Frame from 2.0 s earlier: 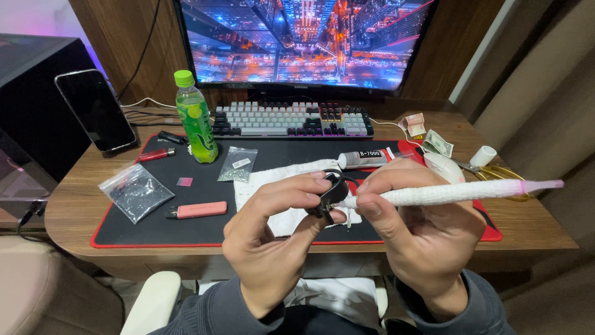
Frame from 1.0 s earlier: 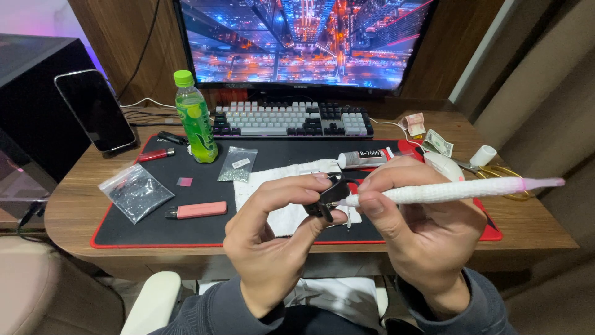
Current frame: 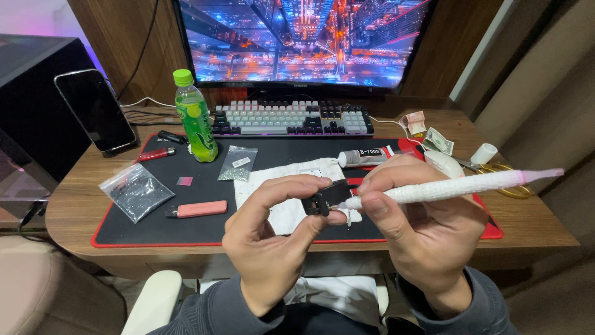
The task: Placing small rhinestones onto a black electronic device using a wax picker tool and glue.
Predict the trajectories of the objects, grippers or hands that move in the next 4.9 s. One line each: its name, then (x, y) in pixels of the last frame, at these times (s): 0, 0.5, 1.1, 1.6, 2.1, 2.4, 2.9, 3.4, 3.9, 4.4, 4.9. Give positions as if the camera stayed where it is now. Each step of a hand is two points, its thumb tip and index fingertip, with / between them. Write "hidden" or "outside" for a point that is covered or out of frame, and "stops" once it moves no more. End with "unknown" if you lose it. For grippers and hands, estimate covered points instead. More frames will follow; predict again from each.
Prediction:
small black device: (327, 197) (326, 197) (327, 197) (329, 199) (308, 174) (282, 158) (258, 163) (254, 179) hidden hidden hidden
white wax picker pen with pink end: (451, 188) (449, 191) (448, 185) (451, 166) (409, 148) (380, 132) (351, 143) (345, 146) (338, 149) stops
left hand: (326, 205)/(312, 193) (328, 205)/(312, 194) (327, 205)/(311, 192) (344, 210)/(318, 189) (320, 181)/(296, 163) (295, 162)/(277, 152) (269, 164)/(253, 156) (262, 187)/(255, 167) (305, 175)/(300, 166) (298, 175)/(299, 173) (283, 191)/(294, 169)
right hand: (370, 191)/(369, 195) (363, 190)/(366, 196) (369, 190)/(369, 193) (393, 174)/(381, 184) (368, 152)/(358, 162) (366, 129)/(349, 148) (339, 139)/(329, 147) (336, 142)/(325, 151) (330, 144)/(316, 154) (325, 147)/(312, 158) (330, 145)/(316, 155)

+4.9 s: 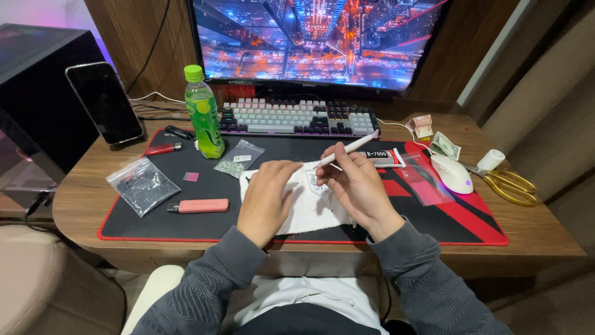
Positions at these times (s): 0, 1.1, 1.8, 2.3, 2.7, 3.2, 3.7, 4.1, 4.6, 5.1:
white wax picker pen with pink end: (346, 150) (350, 148) (356, 147) (360, 144) (365, 138) (438, 114) (467, 110) (450, 111) (442, 115) (424, 121)
small pink wax square: (191, 177) (191, 177) (191, 177) (191, 177) (191, 177) (191, 177) (191, 177) (191, 177) (189, 177) (211, 150)
left hand: (290, 190)/(302, 168) (310, 171)/(310, 163) (307, 171)/(310, 169) (308, 174)/(309, 172) (307, 178)/(307, 180) (288, 193)/(294, 184) (201, 144)/(216, 130) (173, 180)/(187, 169) (184, 182)/(191, 177) (217, 152)/(221, 150)
right hand: (339, 145)/(324, 155) (339, 146)/(328, 150) (337, 148)/(328, 148) (339, 147)/(331, 149) (355, 136)/(343, 143) (414, 113)/(408, 116) (439, 112)/(437, 115) (421, 116)/(419, 117) (413, 121)/(409, 122) (389, 128)/(387, 130)

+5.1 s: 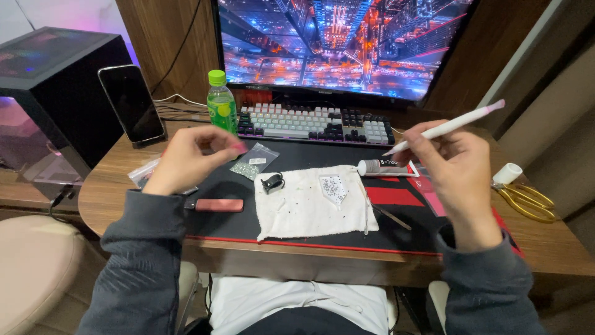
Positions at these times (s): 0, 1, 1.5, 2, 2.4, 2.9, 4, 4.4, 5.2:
white wax picker pen with pink end: (444, 128) (435, 233) (433, 247) (428, 246) (430, 247) (427, 251) (402, 249) (420, 239) (391, 166)
small pink wax square: (238, 148) (328, 175) (331, 180) (331, 183) (332, 183) (333, 184) (331, 181) (335, 185) (338, 184)
left hand: (238, 151)/(243, 150) (330, 179)/(332, 168) (330, 184)/(324, 184) (333, 186)/(328, 184) (333, 187)/(329, 185) (334, 189)/(327, 190) (332, 186)/(325, 190) (334, 189)/(328, 191) (335, 188)/(330, 189)
right hand: (409, 135)/(407, 137) (374, 212)/(379, 195) (377, 218)/(382, 203) (372, 216)/(376, 200) (372, 218)/(375, 201) (370, 216)/(374, 203) (350, 211)/(359, 195) (359, 204)/(365, 193) (385, 162)/(364, 174)

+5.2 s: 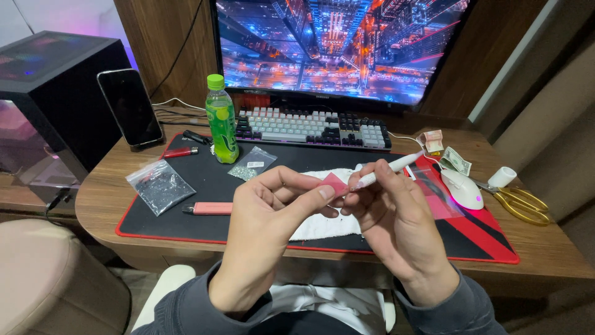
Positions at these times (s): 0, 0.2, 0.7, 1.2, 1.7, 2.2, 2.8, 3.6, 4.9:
small black device: hidden hidden (270, 186) (270, 186) (271, 186) (268, 183) (323, 189) (340, 210) (322, 187)
white wax picker pen with pink end: (387, 168) (379, 171) (381, 166) (390, 154) (390, 153) (381, 155) (384, 156) (405, 152) (356, 169)
small pink wax square: (334, 185) (324, 183) (227, 158) (223, 169) (218, 182) stops
left hand: (332, 190)/(327, 191) (328, 185)/(322, 183) (231, 162)/(232, 158) (220, 174)/(223, 169) (265, 200)/(281, 177) (267, 195)/(278, 171) (330, 206)/(341, 168) (356, 235)/(347, 183) (315, 196)/(329, 161)
right hand: (381, 165)/(360, 177) (378, 163)/(364, 174) (384, 159)/(372, 171) (389, 145)/(371, 151) (384, 144)/(372, 151) (372, 149)/(362, 156) (378, 150)/(365, 165) (400, 146)/(388, 159) (340, 176)/(339, 180)

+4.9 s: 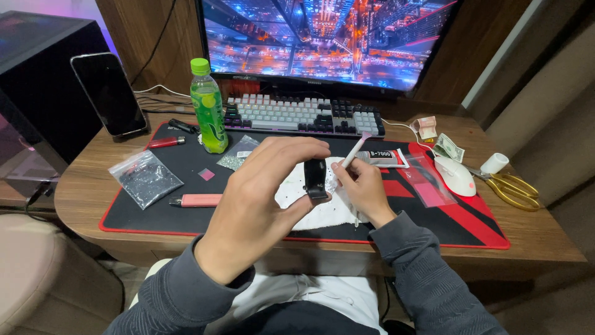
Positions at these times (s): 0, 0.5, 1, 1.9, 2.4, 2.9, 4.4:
small black device: (316, 179) (317, 180) (318, 182) (322, 185) (320, 183) (328, 188) (357, 228)
white wax picker pen with pink end: (351, 158) (355, 156) (346, 164) (343, 165) (370, 152) (397, 136) (499, 244)
left hand: (309, 188)/(323, 152) (308, 188)/(323, 155) (312, 187)/(326, 156) (311, 194)/(331, 159) (315, 192)/(327, 157) (328, 200)/(337, 162) (386, 267)/(366, 188)
right hand: (334, 165)/(333, 169) (337, 164)/(337, 169) (332, 172)/(332, 175) (334, 174)/(334, 184) (357, 151)/(352, 159) (385, 133)/(371, 147) (438, 233)/(428, 227)

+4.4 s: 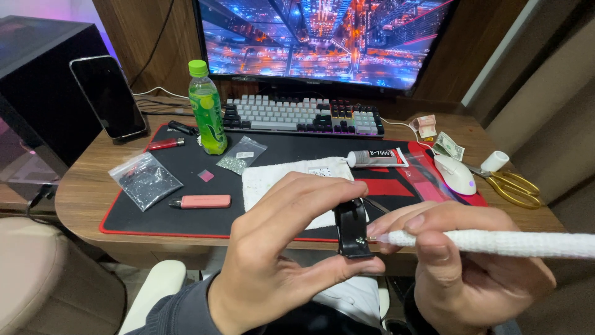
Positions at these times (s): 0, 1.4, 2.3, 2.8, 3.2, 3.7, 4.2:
white wax picker pen with pink end: (493, 243) (493, 251) (492, 250) (491, 248) (492, 250) (507, 179) (418, 127)
left hand: (379, 267)/(359, 187) (372, 263)/(358, 191) (367, 260)/(356, 193) (372, 264)/(358, 194) (373, 264)/(359, 194) (360, 258)/(359, 193) (369, 264)/(358, 197)
right hand: (432, 232)/(422, 226) (422, 236)/(416, 253) (417, 234)/(382, 243) (418, 236)/(408, 252) (414, 235)/(382, 242) (457, 175)/(432, 185) (390, 123)/(381, 136)

